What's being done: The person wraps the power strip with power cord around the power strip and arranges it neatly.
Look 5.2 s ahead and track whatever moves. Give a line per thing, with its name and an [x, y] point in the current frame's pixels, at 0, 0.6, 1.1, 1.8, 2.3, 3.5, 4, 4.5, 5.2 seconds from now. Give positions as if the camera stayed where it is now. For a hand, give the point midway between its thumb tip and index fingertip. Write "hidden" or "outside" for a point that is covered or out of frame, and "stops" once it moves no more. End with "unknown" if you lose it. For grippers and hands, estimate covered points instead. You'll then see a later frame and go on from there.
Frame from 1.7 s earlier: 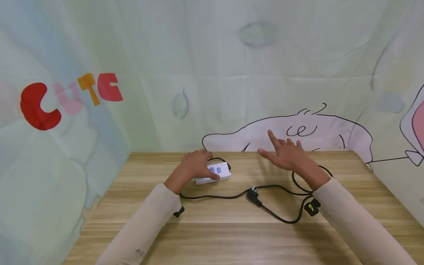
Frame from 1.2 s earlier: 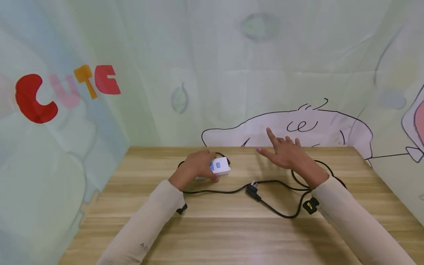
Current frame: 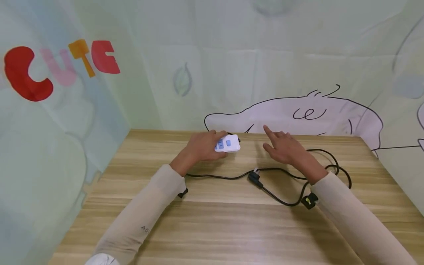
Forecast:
white power strip with black cord: [221, 144] [230, 138] [232, 136] [235, 134] [238, 132] [230, 128] [228, 126] [225, 123] [220, 120]
left hand: [219, 144] [228, 138] [230, 136] [234, 134] [237, 131] [226, 126] [223, 124] [221, 123] [218, 118]
right hand: [255, 135] [246, 133] [239, 129] [237, 120] [237, 125] [222, 140] [223, 141] [220, 138] [220, 132]

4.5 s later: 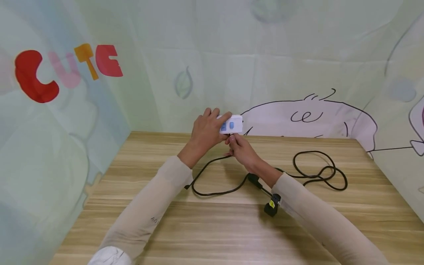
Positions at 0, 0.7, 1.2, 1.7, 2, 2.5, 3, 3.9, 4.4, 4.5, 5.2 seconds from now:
white power strip with black cord: [225, 125] [221, 122] [221, 117] [212, 118] [213, 125] [224, 134] [227, 133] [230, 119] [229, 118] stops
left hand: [221, 125] [218, 121] [218, 114] [210, 116] [212, 123] [223, 135] [224, 133] [226, 120] [221, 117] stops
right hand: [220, 140] [221, 134] [219, 143] [226, 132] [225, 122] [222, 120] [228, 117] [229, 124] [223, 126] [223, 125] [221, 131]

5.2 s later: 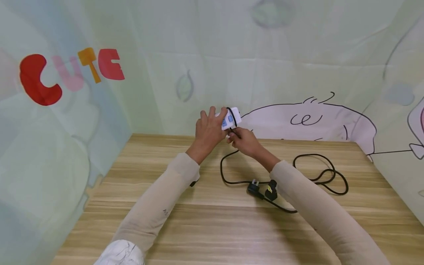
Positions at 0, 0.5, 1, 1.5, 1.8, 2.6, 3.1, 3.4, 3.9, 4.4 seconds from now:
white power strip with black cord: [226, 121] [225, 122] [226, 122] [225, 124] [222, 123] [218, 118] [216, 121] [214, 125] [215, 131] [221, 142]
left hand: [218, 119] [218, 121] [219, 120] [217, 123] [215, 123] [213, 119] [211, 122] [210, 125] [210, 132] [217, 143]
right hand: [221, 134] [222, 136] [224, 135] [220, 144] [218, 150] [207, 181] [209, 175] [214, 155] [224, 115] [229, 98]

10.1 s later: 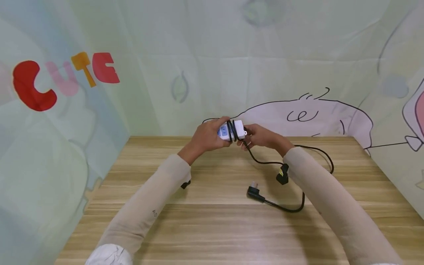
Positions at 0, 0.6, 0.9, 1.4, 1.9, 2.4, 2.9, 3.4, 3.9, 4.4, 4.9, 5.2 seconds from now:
white power strip with black cord: [226, 132] [221, 127] [219, 126] [223, 132] [230, 134] [231, 131] [230, 135] [232, 139] [232, 135] [233, 137] [230, 132] [231, 127]
left hand: [222, 131] [215, 126] [213, 125] [217, 133] [221, 137] [222, 133] [222, 138] [225, 141] [224, 139] [229, 137] [227, 132] [227, 128]
right hand: [232, 137] [240, 153] [240, 154] [233, 148] [228, 128] [224, 120] [225, 122] [229, 127] [233, 131] [238, 137] [238, 138] [236, 142]

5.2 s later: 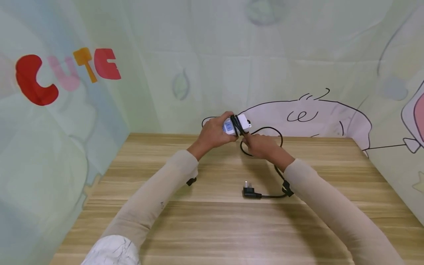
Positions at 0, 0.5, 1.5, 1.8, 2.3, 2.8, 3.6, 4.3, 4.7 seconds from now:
white power strip with black cord: [231, 126] [230, 128] [227, 129] [228, 129] [230, 134] [230, 135] [234, 129] stops
left hand: [227, 127] [223, 128] [219, 127] [220, 128] [219, 136] [228, 140] [225, 135] [231, 130] [231, 129]
right hand: [236, 141] [229, 145] [230, 137] [227, 129] [223, 131] [222, 127] [231, 116] [238, 117] [239, 118]

